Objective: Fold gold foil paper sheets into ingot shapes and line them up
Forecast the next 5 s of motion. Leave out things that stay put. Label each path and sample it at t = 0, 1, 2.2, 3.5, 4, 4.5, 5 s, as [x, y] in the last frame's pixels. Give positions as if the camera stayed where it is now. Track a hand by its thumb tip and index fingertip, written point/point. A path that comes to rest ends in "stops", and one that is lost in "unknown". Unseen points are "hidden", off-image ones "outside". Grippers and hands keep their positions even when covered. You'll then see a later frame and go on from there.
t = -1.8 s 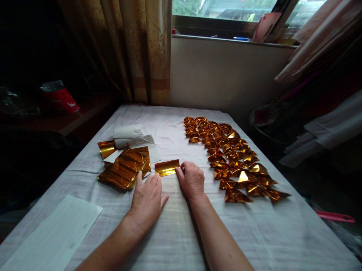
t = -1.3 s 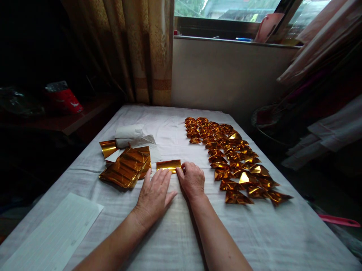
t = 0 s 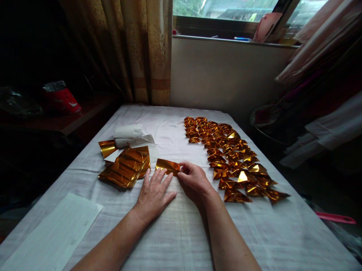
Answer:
left hand: [174, 191]/[172, 175] [170, 179]/[166, 165] [159, 178]/[168, 174] [173, 185]/[175, 176] [171, 191]/[171, 178] [163, 193]/[165, 180] [163, 193]/[165, 180]
right hand: [180, 174]/[176, 168] [170, 176]/[165, 173] [180, 174]/[175, 174] [178, 172]/[177, 163] [179, 171]/[176, 164] [177, 172]/[173, 166] [173, 189]/[172, 174]

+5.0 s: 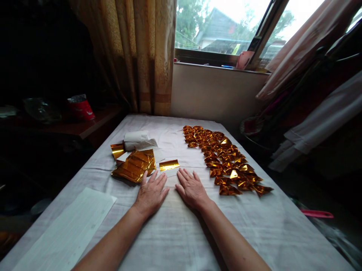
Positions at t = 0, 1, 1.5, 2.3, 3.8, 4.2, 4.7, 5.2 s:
gold foil paper sheet: [169, 166] [171, 169] [172, 170] [177, 180] [177, 184] [174, 183] [176, 182] [172, 183]
left hand: [168, 187]/[169, 177] [162, 186]/[163, 169] [163, 177]/[164, 176] [174, 190]/[178, 182] [175, 193]/[177, 188] [166, 183]/[170, 175] [170, 186]/[174, 183] [168, 186]/[173, 183]
right hand: [176, 184]/[175, 173] [183, 176]/[181, 170] [184, 176]/[181, 173] [183, 173]/[182, 164] [185, 188]/[181, 187] [183, 181]/[182, 184] [183, 180]/[184, 177] [173, 199]/[171, 182]

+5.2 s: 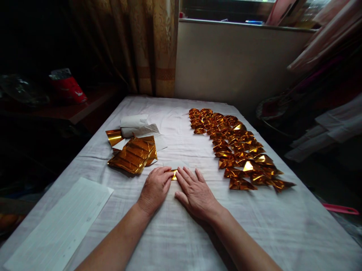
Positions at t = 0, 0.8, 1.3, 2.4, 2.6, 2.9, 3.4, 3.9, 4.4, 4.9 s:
left hand: [170, 177]/[176, 174] [180, 193]/[182, 179] [165, 194]/[172, 179] [172, 179]/[171, 180] [170, 177]/[167, 179] [168, 176]/[165, 178] [168, 176]/[166, 177] [163, 176]/[167, 176] [176, 178]/[175, 175] [173, 174]/[173, 174]
right hand: [175, 192]/[173, 173] [181, 190]/[182, 172] [181, 190]/[182, 171] [176, 178]/[174, 181] [177, 176]/[176, 180] [177, 175]/[177, 177] [174, 175]/[176, 176] [181, 175]/[180, 177] [190, 173]/[183, 172] [189, 171]/[183, 167]

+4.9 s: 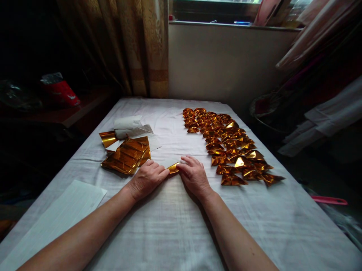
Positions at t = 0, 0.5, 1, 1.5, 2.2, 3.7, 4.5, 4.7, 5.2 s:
gold foil paper sheet: [173, 169] [170, 174] [169, 173] [169, 174] [171, 174] [169, 174] [170, 169] [170, 169] [166, 171]
left hand: [166, 173]/[166, 173] [166, 177]/[164, 177] [167, 176]/[163, 177] [170, 177]/[163, 176] [169, 177]/[164, 175] [164, 175]/[163, 176] [162, 171]/[163, 166] [163, 172]/[165, 169] [163, 171]/[166, 170]
right hand: [182, 170]/[176, 166] [175, 180]/[173, 179] [177, 172]/[177, 174] [174, 173]/[177, 172] [182, 173]/[176, 172] [174, 176]/[174, 175] [177, 168]/[178, 170] [179, 168]/[178, 169] [165, 183]/[165, 167]

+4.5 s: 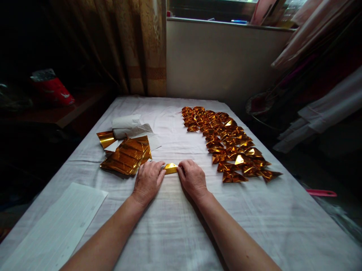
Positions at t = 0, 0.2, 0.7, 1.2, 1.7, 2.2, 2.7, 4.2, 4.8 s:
gold foil paper sheet: [171, 168] [171, 168] [168, 170] [171, 169] [175, 167] [173, 168] [171, 169] [178, 176] [172, 175]
left hand: [164, 170]/[164, 165] [165, 171]/[167, 169] [165, 171]/[167, 170] [162, 171]/[165, 169] [181, 192]/[179, 170] [176, 193]/[172, 171] [167, 177]/[168, 171] [172, 181]/[175, 176] [167, 179]/[172, 179]
right hand: [178, 167]/[179, 169] [180, 167]/[180, 168] [167, 183]/[166, 167] [173, 184]/[177, 166] [174, 183]/[175, 166] [172, 184]/[175, 165] [174, 182]/[175, 166] [179, 176]/[178, 176] [184, 175]/[177, 172]

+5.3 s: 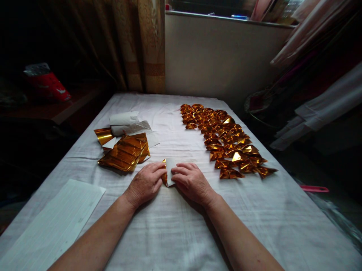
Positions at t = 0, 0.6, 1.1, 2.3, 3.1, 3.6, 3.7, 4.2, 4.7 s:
left hand: [160, 176]/[168, 173] [165, 178]/[165, 176] [165, 182]/[163, 181] [166, 184]/[163, 181] [166, 184]/[163, 182] [165, 184]/[163, 182] [165, 184]/[163, 182] [162, 185]/[162, 183] [159, 179]/[171, 167]
right hand: [175, 179]/[171, 182] [170, 178]/[171, 178] [171, 179]/[168, 178] [169, 178]/[170, 176] [174, 171]/[172, 172] [176, 167]/[173, 158] [175, 164]/[171, 158] [173, 161]/[174, 162] [181, 166]/[178, 165]

